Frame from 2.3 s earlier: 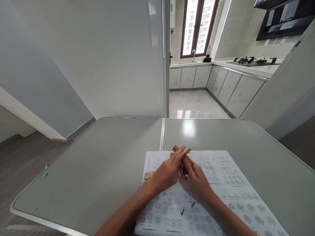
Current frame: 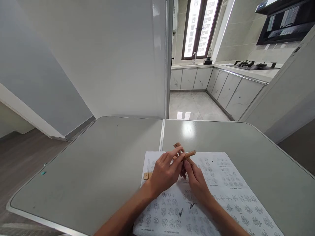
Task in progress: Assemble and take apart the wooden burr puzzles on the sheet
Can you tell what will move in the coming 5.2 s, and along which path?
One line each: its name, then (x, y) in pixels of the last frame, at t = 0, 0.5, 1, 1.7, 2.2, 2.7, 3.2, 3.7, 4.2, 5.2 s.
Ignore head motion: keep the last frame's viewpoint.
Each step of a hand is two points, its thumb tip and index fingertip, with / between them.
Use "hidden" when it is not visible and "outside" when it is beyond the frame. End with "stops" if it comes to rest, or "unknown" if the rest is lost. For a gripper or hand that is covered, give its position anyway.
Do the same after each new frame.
dark wooden cross puzzle: (186, 155) (180, 156) (174, 152) (168, 147) (171, 149) (175, 152) (177, 152) (178, 154) (180, 157) (179, 160)
dark slotted wooden slat: (188, 161) (185, 161) (178, 158) (178, 159) (187, 151) (189, 149) (186, 153) (184, 154) (182, 155) (178, 161)
left hand: (181, 163)/(188, 155) (175, 150)/(177, 153) (170, 148)/(172, 152) (165, 143)/(167, 149) (167, 146)/(168, 150) (171, 149)/(172, 152) (173, 151)/(175, 153) (176, 154)/(179, 154) (181, 160)/(178, 163) (183, 167)/(183, 165)
right hand: (185, 162)/(177, 163) (182, 162)/(176, 170) (184, 159)/(179, 164) (183, 162)/(181, 158) (189, 154)/(187, 157) (192, 155)/(189, 147) (190, 158)/(187, 145) (189, 157)/(184, 146) (188, 155)/(183, 149) (185, 161)/(178, 153)

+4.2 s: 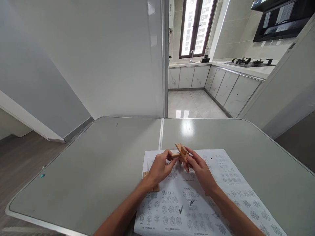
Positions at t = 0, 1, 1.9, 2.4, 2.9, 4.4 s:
dark slotted wooden slat: (181, 153) (177, 159) (176, 154) (175, 155) (175, 154) (178, 152)
left hand: (180, 158)/(177, 161) (182, 165)/(182, 163) (178, 161)/(178, 166) (176, 161)/(174, 162) stops
right hand: (187, 153)/(182, 147) (183, 159)/(177, 151) (183, 156)/(179, 152) (182, 157)/(177, 154) (181, 158)/(177, 154) (185, 156)/(186, 160)

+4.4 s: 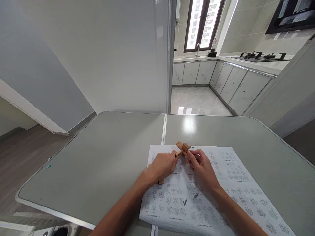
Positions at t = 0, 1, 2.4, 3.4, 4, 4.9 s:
dark wooden cross puzzle: (184, 149) (207, 143) (216, 146) stops
dark slotted wooden slat: (182, 147) (207, 143) (216, 146) stops
left hand: (179, 158)/(176, 159) (175, 148)/(173, 150) (152, 153)/(152, 155) (155, 188)/(154, 170) (156, 193)/(153, 171) (155, 201)/(150, 175)
right hand: (189, 151)/(189, 156) (208, 144)/(213, 149) (176, 194)/(176, 192) (173, 202)/(171, 197) (173, 203)/(170, 201) (174, 204)/(171, 203)

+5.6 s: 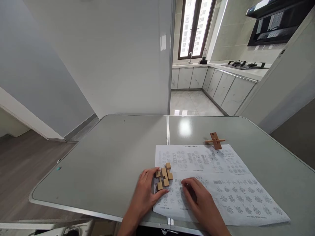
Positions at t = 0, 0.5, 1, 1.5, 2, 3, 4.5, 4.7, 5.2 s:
light notched wooden block: (159, 180) (159, 180) (159, 180) (159, 180) (159, 180) (152, 172) (151, 171) (153, 172) (153, 172)
light notched wooden block: (165, 177) (165, 177) (165, 177) (165, 177) (165, 177) (165, 177) (167, 170) (167, 170) (169, 172)
light notched wooden block: (169, 172) (170, 172) (175, 176) (173, 181) (172, 181) (166, 176) (167, 178) (172, 175) (167, 173)
left hand: (165, 190)/(160, 169) (165, 190)/(160, 169) (166, 189)/(160, 169) (164, 188)/(161, 169) (164, 189)/(162, 168) (154, 178)/(155, 167) (153, 177)/(152, 167) (154, 178)/(153, 168) (155, 178)/(155, 168)
right hand: (185, 187)/(181, 187) (174, 181)/(169, 172) (177, 186)/(175, 182) (176, 195)/(174, 187) (175, 195)/(172, 188) (166, 183)/(164, 170) (165, 185)/(165, 181) (172, 179)/(169, 176) (166, 177)/(165, 179)

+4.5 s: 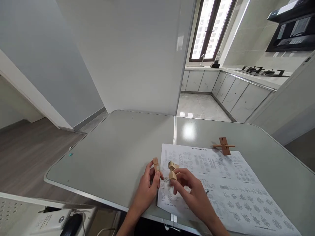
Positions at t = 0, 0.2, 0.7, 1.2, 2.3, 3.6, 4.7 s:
light notched wooden block: (157, 166) (158, 167) (159, 167) (165, 172) (168, 179) (168, 180) (168, 182)
light notched wooden block: (174, 167) (174, 165) (175, 167) (173, 168) (168, 171) (176, 170) (169, 172)
light notched wooden block: (172, 174) (178, 172) (173, 169) (165, 176) (166, 175) (166, 176) (165, 179)
left hand: (160, 170)/(158, 162) (161, 172)/(160, 163) (162, 172)/(161, 163) (165, 180)/(169, 169) (171, 188)/(168, 168) (173, 191)/(169, 170) (173, 196)/(170, 174)
right hand: (172, 180)/(172, 176) (180, 174)/(177, 172) (174, 171)/(172, 174) (171, 182)/(166, 180) (169, 176)/(172, 184) (171, 172)/(175, 185) (171, 176)/(175, 188)

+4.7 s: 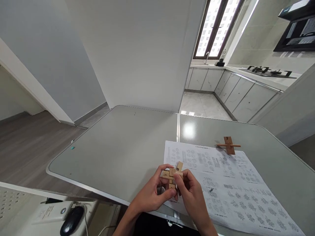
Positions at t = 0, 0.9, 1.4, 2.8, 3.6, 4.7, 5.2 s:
light notched wooden block: (172, 178) (171, 178) (171, 177) (162, 168) (162, 168) (165, 171) (170, 176)
light notched wooden block: (179, 168) (179, 168) (179, 167) (183, 169) (180, 169) (177, 172) (177, 174)
light notched wooden block: (170, 175) (169, 175) (168, 174) (161, 165) (161, 165) (162, 168) (168, 175)
left hand: (178, 192)/(174, 170) (177, 191)/(173, 169) (176, 191)/(173, 169) (167, 173)/(162, 160) (170, 175)/(162, 160) (173, 181)/(164, 161) (179, 192)/(171, 167)
right hand: (176, 173)/(179, 184) (175, 170)/(175, 181) (175, 171)/(174, 181) (192, 162)/(175, 164) (179, 169)/(172, 168) (174, 172)/(180, 187) (175, 177)/(179, 191)

